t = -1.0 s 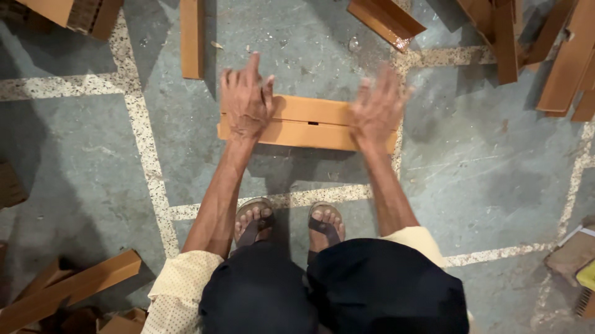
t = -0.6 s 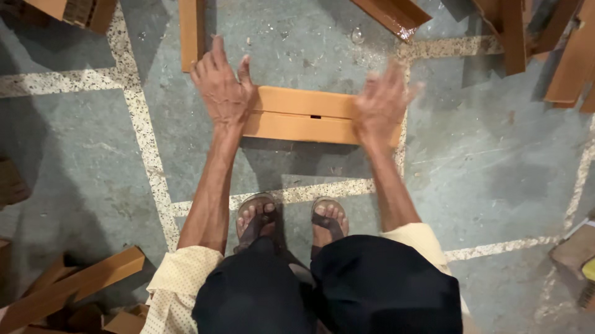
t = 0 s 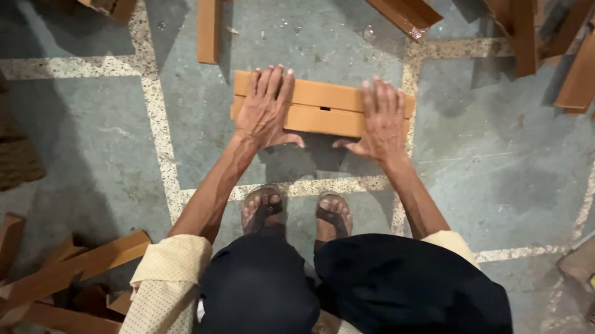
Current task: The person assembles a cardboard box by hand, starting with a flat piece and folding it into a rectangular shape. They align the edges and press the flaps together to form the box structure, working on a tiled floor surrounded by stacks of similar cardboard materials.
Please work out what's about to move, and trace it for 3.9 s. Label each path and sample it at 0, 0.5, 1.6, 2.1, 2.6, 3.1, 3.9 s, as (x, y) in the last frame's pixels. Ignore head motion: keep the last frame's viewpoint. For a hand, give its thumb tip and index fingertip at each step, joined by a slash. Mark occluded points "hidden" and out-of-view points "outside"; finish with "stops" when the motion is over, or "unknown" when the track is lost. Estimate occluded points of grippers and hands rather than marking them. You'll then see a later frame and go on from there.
left hand: (303, 150)/(287, 74) (309, 142)/(285, 76) (306, 138)/(285, 73) (307, 142)/(283, 74) (285, 81)/(246, 43) (222, 55)/(236, 73) (210, 66)/(223, 83)
right hand: (330, 144)/(368, 83) (331, 139)/(370, 89) (329, 136)/(367, 89) (328, 135)/(365, 88) (330, 135)/(365, 89) (335, 142)/(370, 90) (428, 102)/(408, 108)

